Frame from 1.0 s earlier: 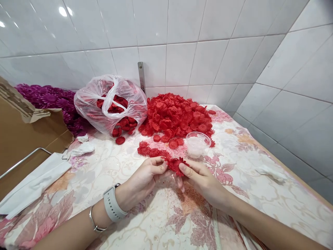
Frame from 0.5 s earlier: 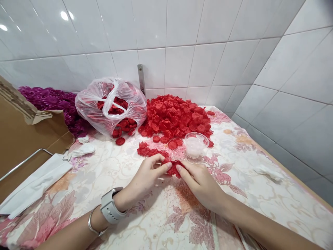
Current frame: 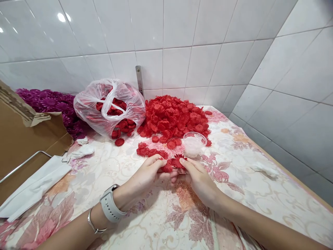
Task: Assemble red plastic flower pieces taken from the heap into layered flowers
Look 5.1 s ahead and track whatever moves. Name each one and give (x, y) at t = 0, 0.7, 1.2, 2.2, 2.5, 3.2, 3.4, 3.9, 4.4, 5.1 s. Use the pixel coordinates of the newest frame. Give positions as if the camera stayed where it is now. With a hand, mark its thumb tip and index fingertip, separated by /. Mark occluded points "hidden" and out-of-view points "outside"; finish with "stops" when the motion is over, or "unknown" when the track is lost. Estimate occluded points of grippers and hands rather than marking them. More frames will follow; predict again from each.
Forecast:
stack of red plastic flower pieces: (178, 162) (180, 159) (178, 168) (182, 165) (179, 167) (179, 166) (178, 167) (180, 170) (181, 167) (186, 160)
red plastic flower piece: (166, 167) (144, 147) (143, 147) hidden hidden hidden hidden hidden hidden hidden
left hand: (172, 161)/(169, 168) (152, 147)/(148, 141) (156, 144)/(156, 146) (179, 174)/(176, 172) (177, 170)/(176, 174) (178, 169)/(173, 169) (177, 170)/(169, 174) (180, 168)/(178, 180) (175, 169)/(174, 180) (175, 170)/(178, 183)
right hand: (178, 159)/(175, 169) (179, 155)/(178, 168) (174, 164)/(173, 171) (174, 164)/(182, 174) (173, 168)/(178, 176) (172, 166)/(182, 177) (175, 165)/(183, 176) (176, 172)/(182, 181) (179, 162)/(184, 173) (184, 155)/(184, 167)

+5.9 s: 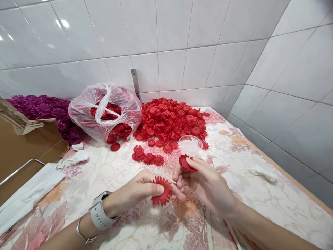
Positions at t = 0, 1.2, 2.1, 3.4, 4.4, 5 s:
stack of red plastic flower pieces: (186, 163) (171, 174) (175, 173) (170, 177) (169, 174) (170, 178)
left hand: (164, 185)/(165, 199) (168, 172)/(164, 182) (166, 171)/(165, 171) (170, 176)/(164, 176) (162, 173)/(164, 174) (162, 176)/(160, 183)
right hand: (185, 157)/(183, 171) (167, 173)/(170, 178) (170, 170)/(172, 179) (167, 175)/(173, 186) (169, 176)/(174, 186) (171, 180)/(180, 191)

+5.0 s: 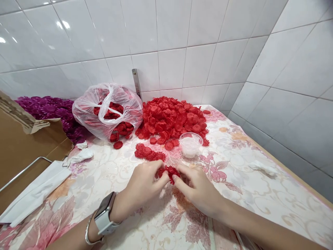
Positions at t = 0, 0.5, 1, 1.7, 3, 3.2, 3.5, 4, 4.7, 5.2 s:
stack of red plastic flower pieces: (172, 174) (181, 174) (184, 169) (189, 163) (180, 173) (182, 170) (185, 168) (177, 166) (172, 167) (165, 162)
red plastic flower piece: hidden (169, 175) (167, 171) (146, 148) hidden hidden hidden hidden hidden hidden
left hand: (165, 172)/(162, 178) (171, 172)/(180, 189) (169, 169)/(185, 183) (152, 148)/(154, 157) unknown
right hand: (173, 175)/(182, 185) (177, 172)/(180, 190) (181, 167)/(183, 179) (185, 159)/(190, 172) (177, 173)/(181, 182) (179, 170)/(183, 181) (180, 165)/(184, 175) (174, 164)/(173, 172) (170, 167)/(170, 170) unknown

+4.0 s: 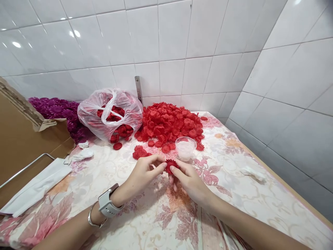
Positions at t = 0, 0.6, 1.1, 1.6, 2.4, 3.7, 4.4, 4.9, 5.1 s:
stack of red plastic flower pieces: (171, 167) (167, 168) (160, 163) (158, 160) (167, 167) (167, 166) (168, 169) (172, 167) (173, 167)
left hand: (167, 164)/(168, 167) (161, 165)/(163, 169) (157, 161)/(157, 165) (154, 158)/(154, 163) (162, 166)/(163, 168) (164, 166)/(165, 166) (170, 171)/(164, 170) (164, 168)/(160, 173) (163, 166)/(159, 170)

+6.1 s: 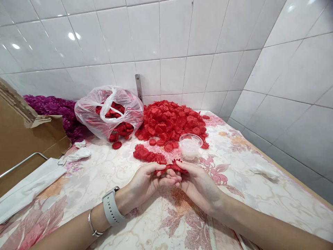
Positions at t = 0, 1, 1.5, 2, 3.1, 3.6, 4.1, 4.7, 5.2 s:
stack of red plastic flower pieces: (178, 167) (179, 162) (175, 164) (175, 171) (171, 171) (175, 164) (176, 168) (182, 168) (182, 167)
red plastic flower piece: (163, 170) (155, 159) (155, 178) stops
red plastic flower piece: hidden hidden hidden hidden hidden (166, 162) (166, 170) (168, 175) (168, 174)
left hand: (167, 166)/(168, 175) (165, 156)/(168, 165) (162, 154)/(165, 156) (169, 168)/(170, 171) (171, 172)/(170, 174) (169, 163)/(170, 165) (173, 168)/(173, 175) (168, 173)/(168, 183) (169, 172)/(165, 183)
right hand: (175, 161)/(176, 170) (176, 156)/(177, 164) (171, 165)/(167, 167) (167, 167)/(169, 179) (168, 171)/(174, 181) (173, 160)/(174, 171) (173, 168)/(174, 175) (177, 168)/(182, 179) (179, 167)/(188, 178)

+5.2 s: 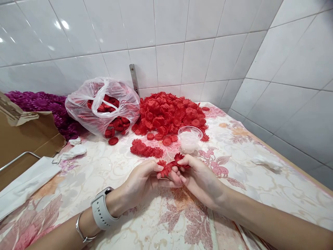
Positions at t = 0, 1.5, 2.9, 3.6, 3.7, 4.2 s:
stack of red plastic flower pieces: (181, 162) (175, 158) (169, 165) (173, 163) stops
red plastic flower piece: (165, 169) (138, 146) hidden hidden hidden hidden
left hand: (166, 167)/(162, 179) (144, 143)/(147, 137) (167, 160)/(169, 163) (168, 162)/(172, 159) stops
right hand: (177, 162)/(186, 173) (170, 156)/(171, 163) (165, 164)/(177, 179) (168, 162)/(174, 174) (168, 161)/(178, 174) (169, 161)/(181, 175)

